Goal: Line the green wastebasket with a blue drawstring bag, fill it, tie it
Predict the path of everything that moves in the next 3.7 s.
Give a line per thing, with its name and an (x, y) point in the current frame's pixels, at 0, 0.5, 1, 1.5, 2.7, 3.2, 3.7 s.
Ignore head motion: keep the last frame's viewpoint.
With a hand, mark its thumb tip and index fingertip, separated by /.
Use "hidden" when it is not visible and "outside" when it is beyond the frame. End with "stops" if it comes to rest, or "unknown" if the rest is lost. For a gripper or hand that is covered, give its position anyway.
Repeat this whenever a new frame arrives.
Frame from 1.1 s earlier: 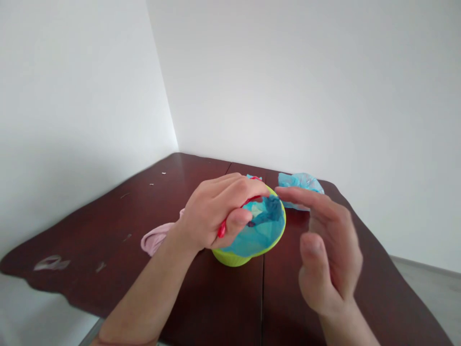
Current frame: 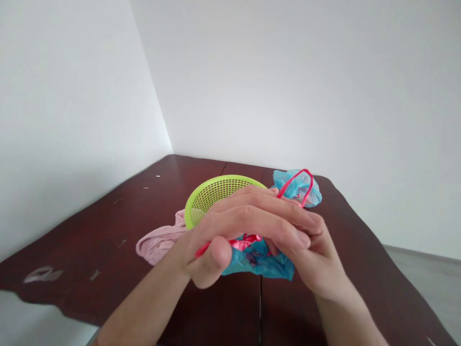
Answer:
blue drawstring bag with trash: (258, 258) (260, 246) (242, 212) (248, 213) hidden hidden (341, 238)
green plastic wastebasket: (225, 210) (225, 210) (225, 210) (225, 210) (246, 223) stops
right hand: (275, 232)/(268, 229) (301, 201)/(283, 227) (344, 168)/(337, 196) (325, 174)/(307, 184) unknown

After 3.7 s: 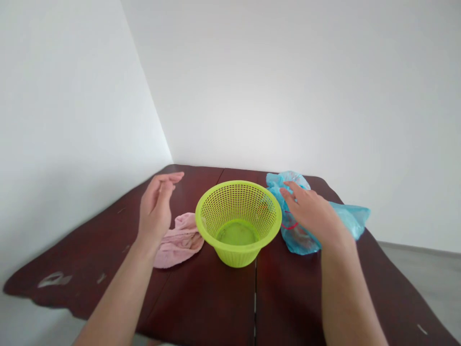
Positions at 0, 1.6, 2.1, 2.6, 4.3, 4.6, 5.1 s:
pink cloth: (178, 241) (162, 321) outside (220, 229) (237, 223) (222, 246) (187, 223)
green plastic wastebasket: (238, 223) (238, 223) (238, 223) (240, 234) (246, 245) (249, 243) (249, 243)
left hand: (172, 183)/(181, 183) (159, 314)/(175, 289) outside/(239, 320) (232, 248)/(213, 217) (234, 270)/(209, 228) (236, 301)/(185, 210) unknown
right hand: (283, 192)/(280, 190) outside/(314, 335) outside/(241, 318) (216, 235)/(223, 225) (255, 227)/(244, 216) (230, 245)/(210, 233) (247, 290)/(194, 306)

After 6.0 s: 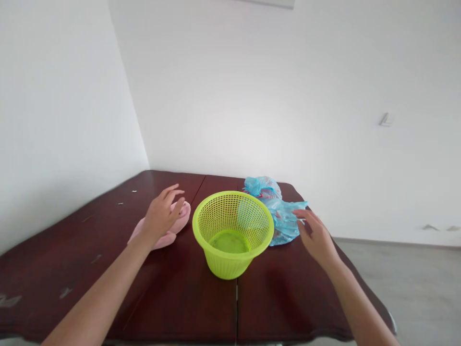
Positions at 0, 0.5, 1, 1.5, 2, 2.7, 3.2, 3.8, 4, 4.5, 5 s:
blue drawstring bag with items: (262, 189) (263, 190) (240, 185) (226, 185) (228, 183) (224, 186) (223, 188) (226, 186) (225, 186) (226, 188) (221, 187)
right hand: (299, 223)/(291, 215) (261, 196)/(252, 189) (247, 175)/(246, 181) (230, 185)/(234, 186) (232, 183)/(236, 188) (240, 180)/(240, 178) (237, 183)/(237, 184) (250, 175)/(251, 179) (247, 174)/(248, 178) (233, 185)/(237, 181) (244, 187)/(243, 189)

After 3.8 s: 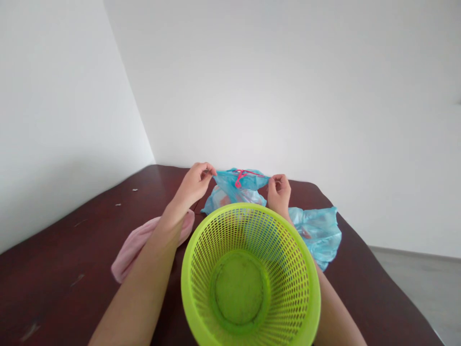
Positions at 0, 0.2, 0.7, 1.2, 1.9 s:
left hand: (209, 175)/(215, 176) (205, 182)/(210, 185) (230, 194)/(232, 191) (205, 159)/(204, 169) (203, 179)/(206, 180)
right hand: (270, 177)/(271, 182) (266, 176)/(267, 180) (247, 190)/(252, 183) (260, 190)/(259, 193) (281, 173)/(277, 185)

